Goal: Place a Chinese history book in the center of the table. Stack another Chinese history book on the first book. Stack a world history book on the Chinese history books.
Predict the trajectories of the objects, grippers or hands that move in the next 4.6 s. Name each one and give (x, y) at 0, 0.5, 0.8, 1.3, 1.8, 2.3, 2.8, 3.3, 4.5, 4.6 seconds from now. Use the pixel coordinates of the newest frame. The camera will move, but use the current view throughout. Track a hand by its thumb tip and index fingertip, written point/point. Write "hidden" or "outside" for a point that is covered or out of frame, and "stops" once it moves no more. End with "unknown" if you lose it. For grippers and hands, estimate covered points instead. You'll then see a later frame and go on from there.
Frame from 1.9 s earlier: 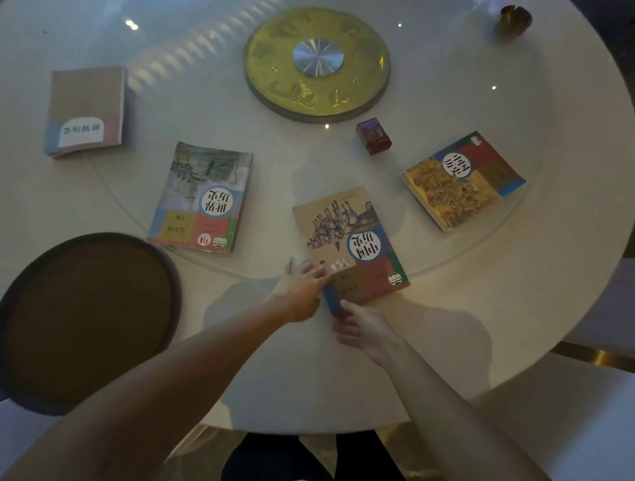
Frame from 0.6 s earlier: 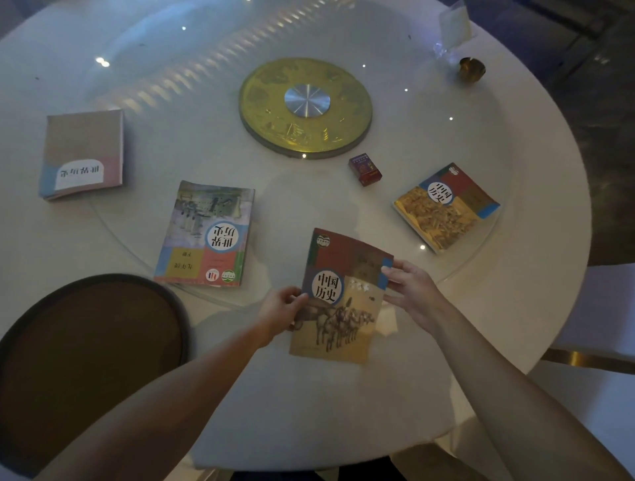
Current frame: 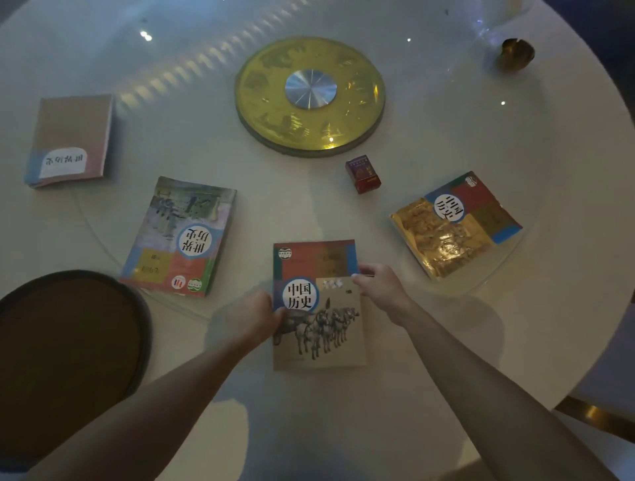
Chinese history book with golden cover: (455, 224) (455, 224) (459, 227) (451, 247) (398, 261) (332, 296) (321, 304) stops
left hand: (285, 306)/(272, 312) (407, 242)/(395, 230) (428, 226)/(413, 204) (433, 238)/(426, 237) (380, 260)/(386, 256) (303, 306)/(300, 298) (276, 322)/(273, 319) (272, 321)/(266, 313) (153, 246)/(134, 241) (151, 247)/(140, 250)
right hand: (352, 274)/(348, 269) (446, 254)/(452, 254) (468, 255)/(475, 258) (469, 260)/(466, 272) (428, 270)/(424, 276) (366, 297)/(364, 294) (360, 309)/(356, 317) (348, 301)/(359, 286) (206, 245)/(216, 251) (209, 247)/(215, 253)

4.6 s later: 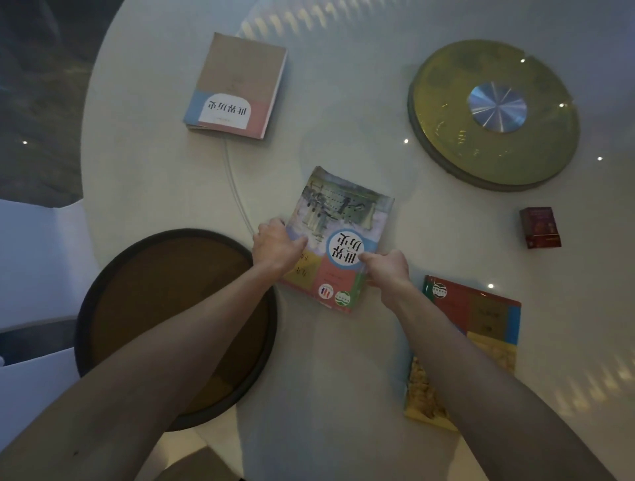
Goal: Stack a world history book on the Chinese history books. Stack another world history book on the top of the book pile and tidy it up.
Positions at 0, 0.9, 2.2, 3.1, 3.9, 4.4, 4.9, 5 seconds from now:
world history book with warship cover: (334, 238) (399, 258) (480, 357) (463, 359) (466, 364) stops
world history book with plain tan cover: (236, 86) (236, 86) (236, 86) (236, 86) (236, 86) (238, 90) (242, 98) (250, 111)
left hand: (305, 236)/(286, 232) (397, 280)/(384, 255) (473, 439)/(456, 435) (438, 364)/(425, 364) (330, 217)/(313, 198) (244, 139)/(229, 120) (237, 151)/(242, 141) (246, 162)/(251, 153)
right hand: (360, 255)/(364, 263) (470, 293)/(450, 296) (521, 382)/(528, 343) (510, 362)/(506, 339) (366, 224)/(378, 212) (278, 149)/(289, 146) (266, 136)/(264, 140) (276, 145)/(277, 146)

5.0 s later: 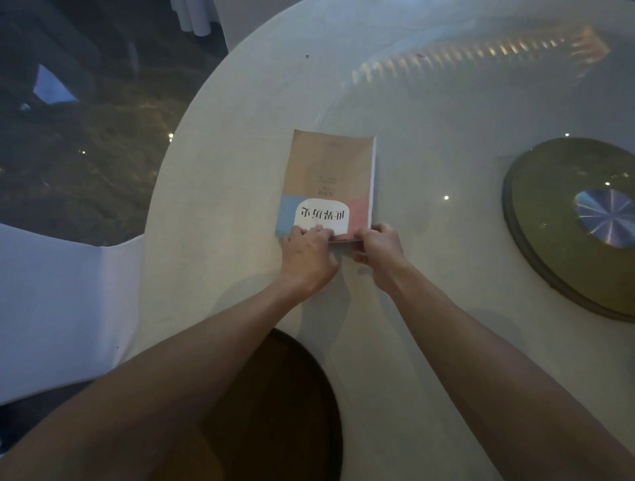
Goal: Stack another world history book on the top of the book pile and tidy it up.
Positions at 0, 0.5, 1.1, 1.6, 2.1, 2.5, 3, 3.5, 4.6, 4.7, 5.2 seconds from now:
world history book with plain tan cover: (327, 186) (391, 328) outside outside outside outside outside outside outside outside outside
left hand: (324, 252)/(327, 239) (420, 332)/(422, 283) outside outside outside outside outside outside outside/(596, 462) outside/(602, 463) outside
right hand: (358, 235)/(358, 234) (490, 343)/(475, 326) outside outside outside outside outside outside outside outside outside

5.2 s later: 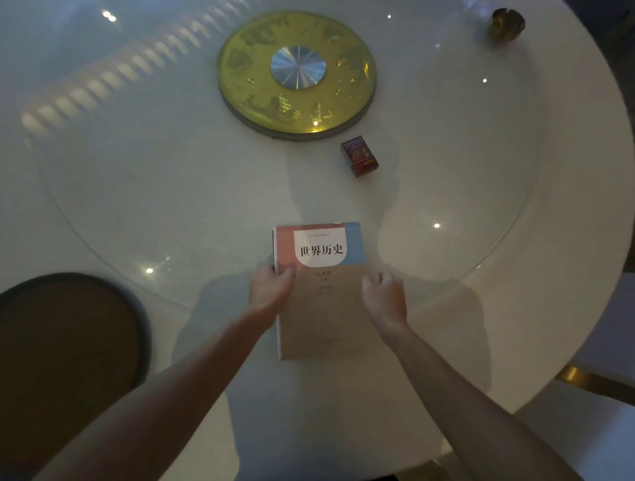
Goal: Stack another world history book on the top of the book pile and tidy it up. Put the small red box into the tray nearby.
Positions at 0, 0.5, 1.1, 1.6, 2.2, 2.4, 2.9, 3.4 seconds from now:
world history book with plain tan cover: (321, 290) (323, 287) (322, 274) stops
small red box: (359, 157) (359, 157) (359, 157) (355, 152) (295, 176) (242, 193) (91, 299) (42, 374)
left hand: (291, 268)/(291, 272) (287, 283)/(296, 283) (328, 172)/(317, 161) (341, 157)/(335, 140) (277, 177)/(281, 176) (227, 205)/(227, 207) (83, 320)/(81, 325) (46, 383)/(48, 388)
right hand: (366, 281)/(369, 287) (353, 271)/(349, 281) (362, 175)/(384, 172) (351, 172)/(371, 162) (312, 181)/(309, 155) (256, 189)/(263, 177) (96, 296)/(110, 290) (39, 370)/(54, 363)

